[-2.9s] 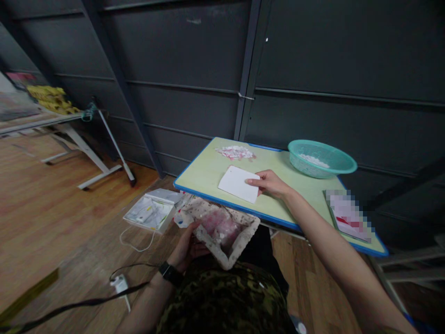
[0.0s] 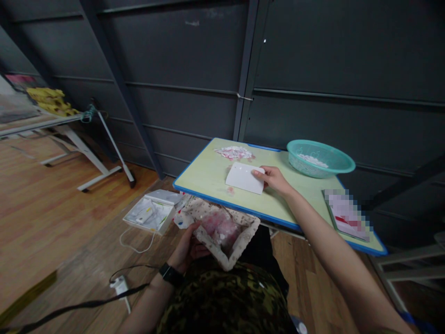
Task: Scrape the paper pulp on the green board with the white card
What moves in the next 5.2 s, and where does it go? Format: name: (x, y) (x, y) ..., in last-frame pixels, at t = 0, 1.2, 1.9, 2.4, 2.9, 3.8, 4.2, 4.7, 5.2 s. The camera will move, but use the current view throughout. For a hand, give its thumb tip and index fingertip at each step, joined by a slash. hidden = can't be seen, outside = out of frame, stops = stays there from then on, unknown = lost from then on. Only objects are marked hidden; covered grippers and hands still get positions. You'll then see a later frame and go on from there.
white plastic scraper card: (245, 178) (249, 184) (242, 182) (239, 184) (261, 161) (260, 172) (253, 174) (261, 174) (252, 175)
right hand: (253, 173)/(256, 179) (256, 179)/(259, 184) (250, 179)/(251, 184) (247, 181)/(250, 187) (272, 157)/(271, 162) (265, 164)/(268, 168) (259, 166)/(263, 171) (266, 169)/(272, 172) (258, 170)/(264, 174)

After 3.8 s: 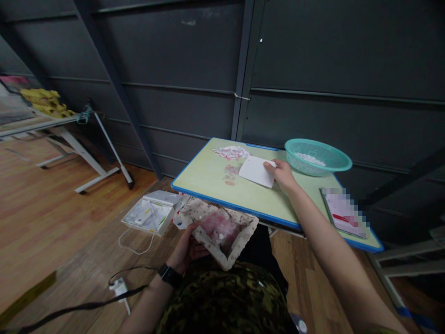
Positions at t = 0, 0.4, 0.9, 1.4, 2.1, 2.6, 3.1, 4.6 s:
white plastic scraper card: (258, 172) (251, 173) (259, 173) (250, 175) (243, 184) (243, 187) (244, 182) (237, 184)
right hand: (263, 163)/(267, 168) (257, 166)/(261, 170) (264, 168)/(270, 172) (256, 169)/(262, 173) (249, 177)/(254, 181) (250, 180)/(254, 183) (251, 177)/(255, 180) (244, 179)/(246, 182)

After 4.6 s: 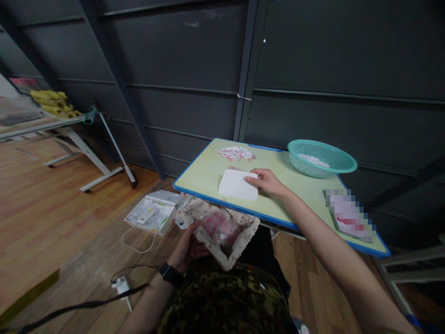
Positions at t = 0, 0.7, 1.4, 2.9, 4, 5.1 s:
white plastic scraper card: (238, 185) (262, 165) (254, 173) (244, 178) (246, 184) (247, 186)
right hand: (246, 179)/(248, 183) (270, 160)/(273, 165) (261, 166)/(264, 170) (251, 173)/(252, 175) (253, 178)/(256, 181) (253, 179)/(254, 182)

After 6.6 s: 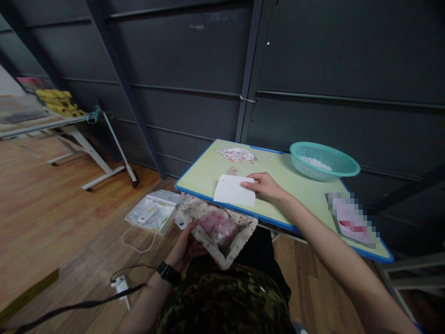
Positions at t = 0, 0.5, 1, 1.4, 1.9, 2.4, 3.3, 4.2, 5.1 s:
white plastic scraper card: (235, 190) (238, 188) (259, 166) (250, 168) (249, 170) (258, 174) (257, 173) (253, 184) (261, 183)
right hand: (243, 184)/(245, 187) (244, 182)/(246, 185) (265, 161)/(265, 163) (258, 166)/(256, 167) (255, 169)/(254, 171) (266, 167)/(268, 171) (263, 170)/(267, 174) (261, 181)/(267, 182) (266, 177)/(273, 179)

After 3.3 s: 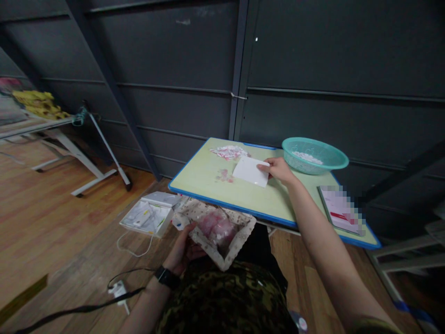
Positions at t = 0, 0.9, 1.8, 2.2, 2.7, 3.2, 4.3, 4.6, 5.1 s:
white plastic scraper card: (251, 171) (247, 181) (255, 180) (249, 182) (244, 189) (238, 192) (239, 173) (227, 174) (248, 167)
right hand: (256, 167)/(261, 171) (255, 178)/(261, 179) (260, 174)/(266, 176) (255, 178)/(261, 180) (250, 183)/(256, 183) (245, 187)/(250, 187) (245, 168)/(247, 172) (237, 174)/(235, 174) (257, 166)/(255, 166)

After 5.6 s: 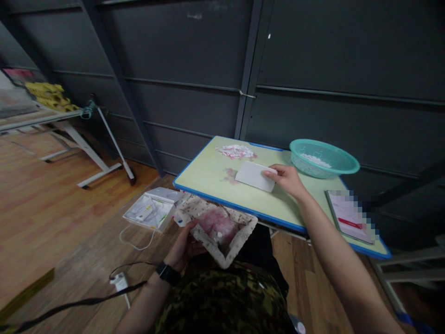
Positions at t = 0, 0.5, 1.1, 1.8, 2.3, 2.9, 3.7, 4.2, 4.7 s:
white plastic scraper card: (256, 176) (254, 178) (247, 176) (244, 180) (246, 186) (243, 183) (247, 177) (243, 183) (248, 173)
right hand: (264, 172)/(264, 176) (259, 173)/(261, 177) (253, 172)/(253, 175) (252, 175)/(254, 177) (254, 181)/(258, 184) (251, 178)/(253, 183) (255, 170)/(256, 175) (251, 177)/(253, 182) (256, 167)/(255, 170)

